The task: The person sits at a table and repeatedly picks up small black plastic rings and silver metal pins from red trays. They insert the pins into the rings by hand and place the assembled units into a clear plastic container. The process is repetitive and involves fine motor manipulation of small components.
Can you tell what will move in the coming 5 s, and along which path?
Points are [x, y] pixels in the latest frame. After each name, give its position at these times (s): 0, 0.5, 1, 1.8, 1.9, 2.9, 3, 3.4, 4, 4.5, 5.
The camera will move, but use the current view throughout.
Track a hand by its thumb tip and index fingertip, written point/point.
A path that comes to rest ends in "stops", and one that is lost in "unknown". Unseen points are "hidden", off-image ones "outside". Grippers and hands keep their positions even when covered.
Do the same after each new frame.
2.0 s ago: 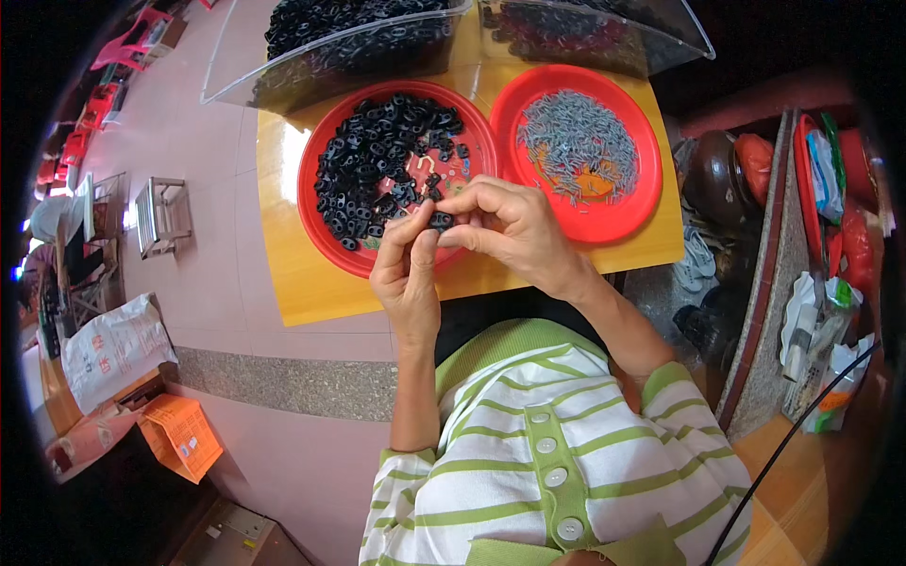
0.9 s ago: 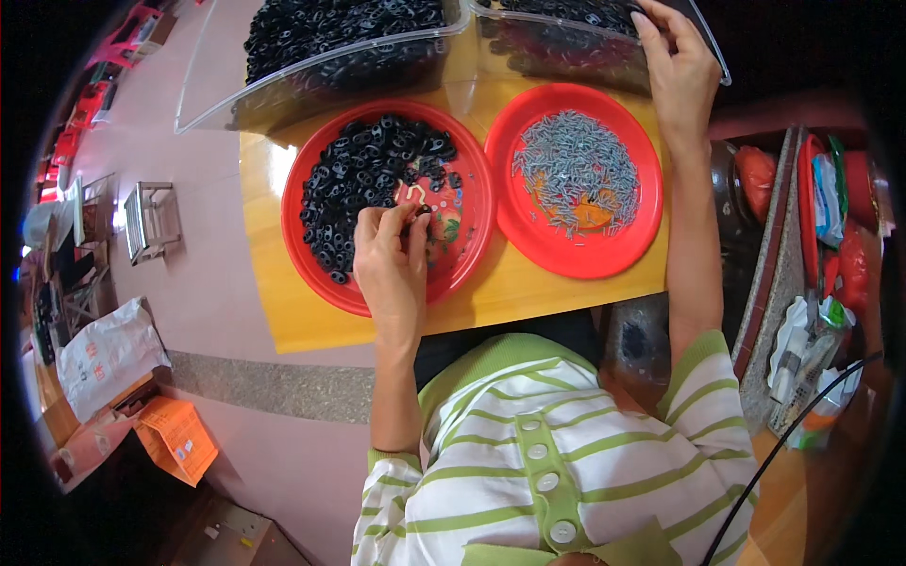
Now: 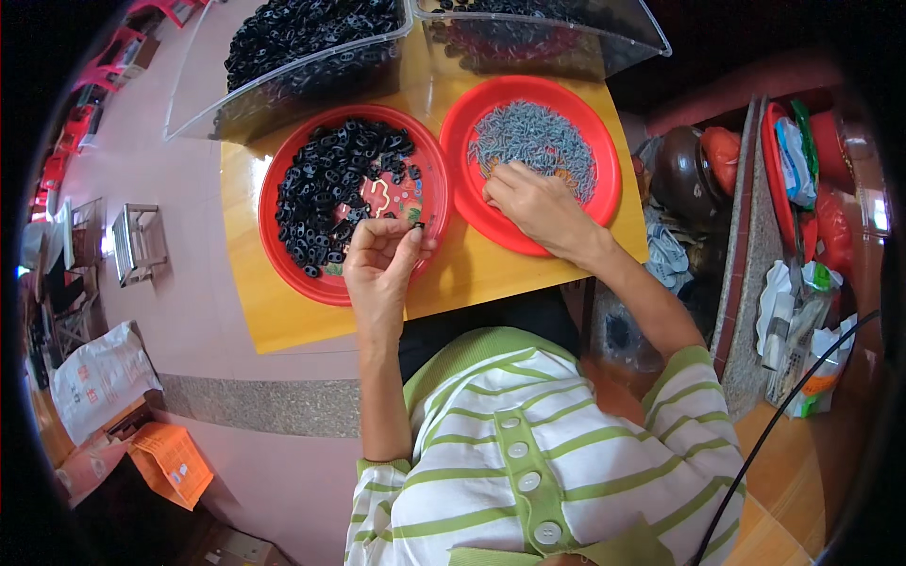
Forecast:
small black plastic insert: [418, 226] [479, 204] [453, 215] [406, 235] [405, 235] [395, 245] [394, 246] [399, 245] [400, 246] [400, 245] [388, 253]
silver metal pin: hidden [504, 189] [495, 197] [417, 238] [415, 238] hidden hidden hidden [407, 247] [410, 246] hidden
left hand: [414, 230]/[406, 227] [491, 206]/[489, 190] [489, 204]/[491, 198] [402, 246]/[396, 227] [401, 247]/[395, 228] [385, 255]/[394, 243] [386, 255]/[394, 243] [395, 253]/[400, 245] [397, 254]/[403, 248] [393, 252]/[404, 247] [386, 258]/[395, 253]
right hand: [500, 201]/[498, 192] [518, 178]/[510, 182] [508, 200]/[503, 190] [435, 241]/[427, 234] [434, 242]/[426, 234] [412, 240]/[405, 234] [412, 239]/[406, 235] [417, 244]/[412, 242] [420, 243]/[416, 241] [424, 241]/[416, 234] [406, 250]/[399, 246]

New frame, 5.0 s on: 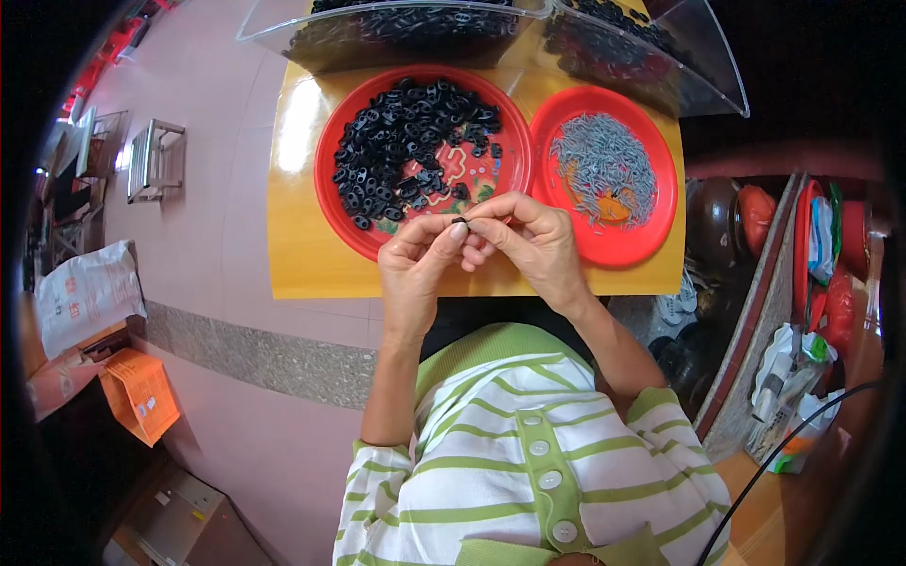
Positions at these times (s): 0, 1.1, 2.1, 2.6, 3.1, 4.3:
small black plastic insert: [459, 222] [427, 238] [440, 220] [446, 220] [446, 223] [457, 212]
black plastic ring: hidden [413, 184] [475, 200] [472, 209] [464, 216] [463, 206]
left hand: [456, 227]/[464, 224] [415, 239]/[419, 231] [435, 228]/[435, 222] [442, 225]/[443, 223] [443, 228]/[443, 228] [452, 219]/[462, 213]
right hand: [481, 224]/[473, 219] [424, 192]/[421, 180] [487, 211]/[476, 195] [488, 216]/[475, 197] [485, 220]/[467, 202] [480, 216]/[468, 200]

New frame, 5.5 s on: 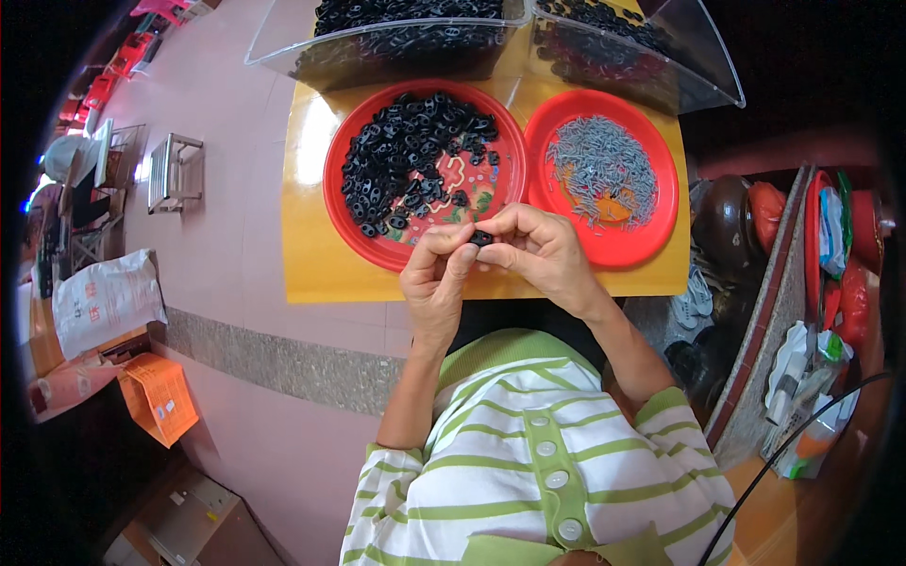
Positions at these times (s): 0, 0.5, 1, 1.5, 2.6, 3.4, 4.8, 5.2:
small black plastic insert: [480, 239] [545, 140] hidden hidden hidden hidden hidden hidden
black plastic ring: [481, 238] [546, 140] hidden hidden hidden hidden hidden hidden
small black plastic insert: hidden hidden [394, 220] hidden [472, 254] [470, 242] [421, 264] [412, 273]
left hand: [469, 247]/[468, 233] [431, 225]/[428, 206] [401, 221]/[392, 211] [407, 216]/[399, 209] [470, 264]/[467, 238] [461, 247]/[470, 238] [412, 268]/[421, 261] [404, 276]/[413, 268]
right hand: [486, 250]/[481, 230] [556, 148]/[553, 131] [679, 75]/[686, 54] [593, 220]/[597, 215] [566, 195]/[572, 188] [496, 234]/[488, 224] [412, 228]/[408, 215] [408, 233]/[406, 224]

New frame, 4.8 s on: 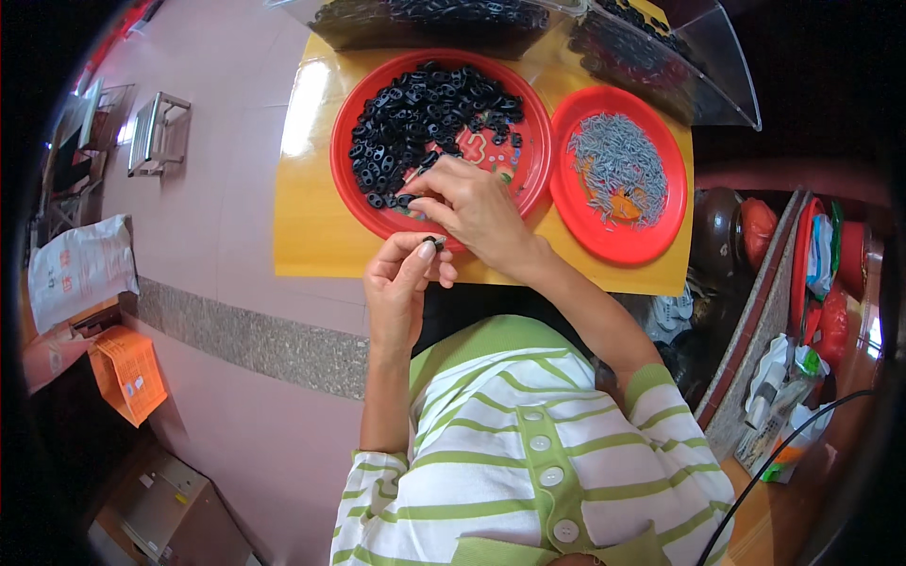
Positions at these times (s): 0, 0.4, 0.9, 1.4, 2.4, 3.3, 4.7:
small black plastic insert: [433, 242] [422, 251] [446, 229] [478, 209] [481, 205] [482, 197] [489, 226]
black plastic ring: [403, 201] [401, 206] [472, 192] [509, 203] [502, 201] [490, 198] [493, 226]
left hand: [424, 246]/[433, 239] [413, 254]/[423, 246] [439, 234]/[447, 227] [472, 212]/[475, 210] [475, 213]/[482, 204] [464, 199]/[472, 198] [478, 233]/[474, 203]
right hand: [425, 203]/[421, 188] [419, 208]/[417, 198] [481, 201]/[476, 188] [517, 217]/[509, 187] [512, 215]/[499, 191] [490, 222]/[500, 186] [502, 242]/[500, 216]

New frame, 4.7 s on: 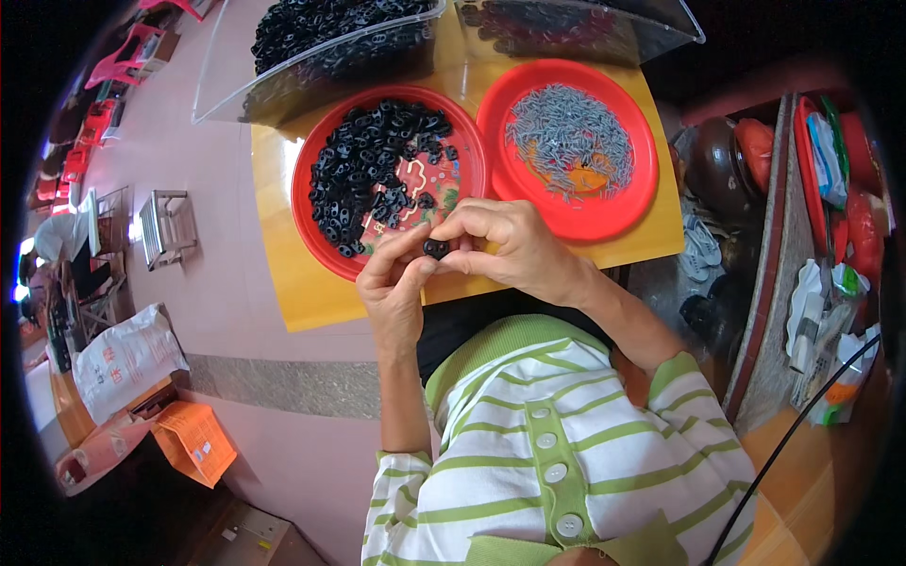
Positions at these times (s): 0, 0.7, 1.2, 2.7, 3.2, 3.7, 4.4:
small black plastic insert: [436, 249] [435, 257] [442, 214] hidden hidden hidden hidden
black plastic ring: [436, 249] [435, 257] [442, 214] hidden hidden hidden hidden
small black plastic insert: [426, 201] [426, 201] [426, 201] [460, 236] [467, 236] [464, 234] hidden
left hand: [431, 258]/[418, 232] [433, 264]/[421, 242] [437, 231]/[430, 209] [456, 241]/[457, 228] [461, 242]/[459, 232] [466, 240]/[470, 228] [469, 234]/[475, 231]
right hand: [450, 261]/[442, 237] [450, 271]/[445, 245] [460, 222]/[459, 201] [526, 162]/[531, 155] [541, 182]/[544, 175] [517, 199]/[522, 192] [487, 223]/[488, 218]

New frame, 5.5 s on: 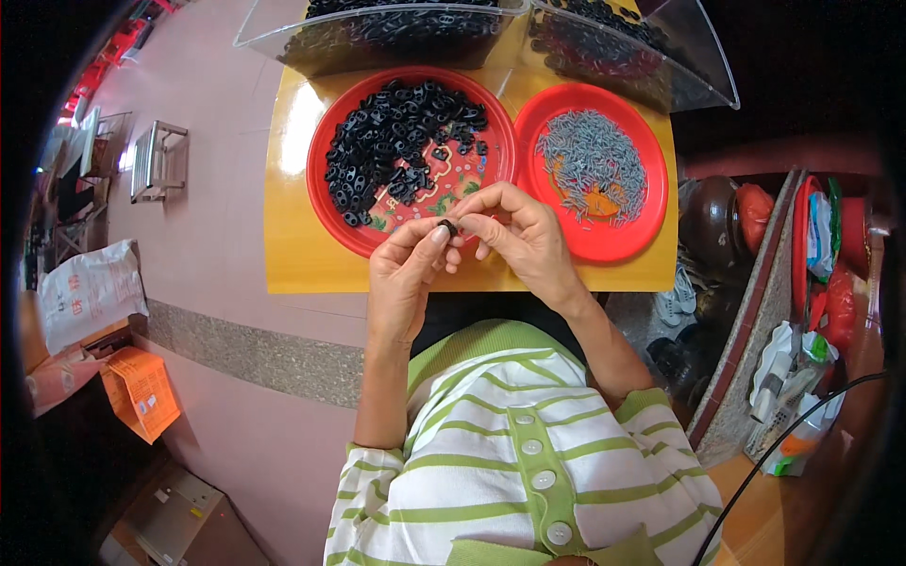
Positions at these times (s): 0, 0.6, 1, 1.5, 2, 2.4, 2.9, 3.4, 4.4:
small black plastic insert: [446, 226] [454, 223] [454, 220] [451, 222] [434, 215] [432, 221] [425, 219] [440, 225] [440, 225]
black plastic ring: hidden hidden hidden hidden hidden [385, 152] [434, 164] [469, 193] [457, 214]
left hand: [437, 232]/[449, 223] [451, 230]/[462, 223] [447, 225]/[459, 214] [446, 228]/[456, 217] [426, 219]/[437, 211] [426, 225]/[438, 216] [416, 223]/[427, 213] [431, 231]/[440, 221] [439, 232]/[441, 221]
right hand: [469, 219]/[462, 215] [473, 223]/[469, 221] [473, 219]/[470, 213] [468, 222]/[471, 216] [416, 163]/[414, 151] [392, 156]/[395, 142] [440, 169]/[433, 162] [476, 203]/[469, 181] [470, 221]/[461, 205]

